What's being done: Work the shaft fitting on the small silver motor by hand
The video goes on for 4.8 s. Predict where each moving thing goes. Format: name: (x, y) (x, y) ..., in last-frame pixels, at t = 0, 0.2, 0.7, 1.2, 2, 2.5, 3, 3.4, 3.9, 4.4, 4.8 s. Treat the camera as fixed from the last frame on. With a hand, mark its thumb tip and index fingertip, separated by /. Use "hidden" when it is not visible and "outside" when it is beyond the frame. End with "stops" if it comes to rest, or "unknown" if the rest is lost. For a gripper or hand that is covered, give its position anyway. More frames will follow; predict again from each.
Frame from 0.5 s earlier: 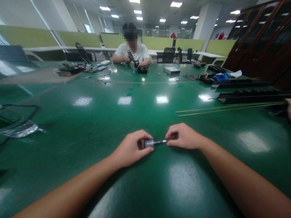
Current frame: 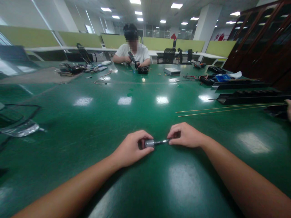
right hand: (169, 144)/(168, 141) (160, 146)/(158, 145) (158, 147)/(156, 145) (161, 146)/(159, 144) (166, 146)/(164, 144) (168, 146)/(166, 144) (169, 145)/(167, 143) (169, 145)/(168, 143) (171, 146)/(169, 143) (155, 146)/(154, 145) (157, 146)/(156, 144)

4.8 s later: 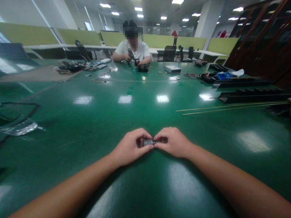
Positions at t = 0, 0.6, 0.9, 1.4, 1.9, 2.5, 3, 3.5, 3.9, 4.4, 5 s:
right hand: (155, 146)/(154, 143) (158, 147)/(156, 145) (161, 146)/(158, 145) (165, 145)/(162, 145) (167, 145)/(164, 144) (169, 144)/(168, 142) (158, 146)/(157, 145) (155, 146)/(154, 144) (157, 146)/(155, 144) (162, 145)/(160, 143) (165, 145)/(163, 143)

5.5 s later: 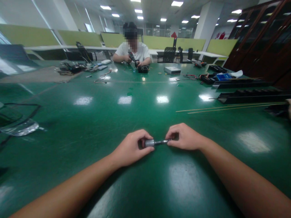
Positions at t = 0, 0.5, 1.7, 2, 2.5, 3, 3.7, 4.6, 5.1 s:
right hand: (169, 144)/(167, 142) (171, 143)/(169, 141) (160, 146)/(158, 144) (164, 145)/(162, 144) (166, 145)/(163, 144) (167, 144)/(165, 143) (169, 144)/(167, 143) (172, 143)/(170, 141) (156, 146)/(154, 144)

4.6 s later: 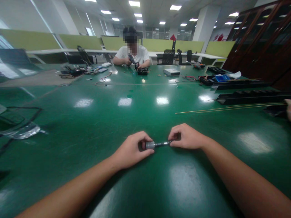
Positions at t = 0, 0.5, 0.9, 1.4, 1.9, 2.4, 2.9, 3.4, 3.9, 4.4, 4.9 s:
right hand: (172, 145)/(170, 143) (156, 148)/(154, 146) (157, 149)/(155, 147) (158, 150)/(157, 149) (164, 149)/(162, 148) (169, 148)/(167, 146) (173, 147)/(171, 145) (157, 148)/(155, 146) (157, 148)/(156, 146) (156, 151)/(155, 148) (160, 153)/(154, 145)

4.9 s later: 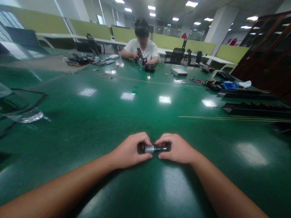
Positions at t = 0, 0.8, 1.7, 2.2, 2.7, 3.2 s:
right hand: (161, 158)/(155, 148) (157, 154)/(155, 151) (160, 155)/(159, 152) (165, 154)/(164, 153) (172, 153)/(169, 152) (168, 154)/(167, 153)

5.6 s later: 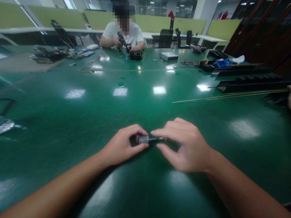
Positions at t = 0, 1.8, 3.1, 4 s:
small silver motor with shaft fitting: (145, 139) (146, 139) (143, 140) (139, 141)
left hand: (148, 144)/(148, 138) (148, 145)/(147, 139) (145, 146)/(142, 141) (145, 144)/(142, 142)
right hand: (161, 150)/(150, 140) (169, 167)/(157, 157) (156, 143)/(155, 141) (147, 144)/(146, 142)

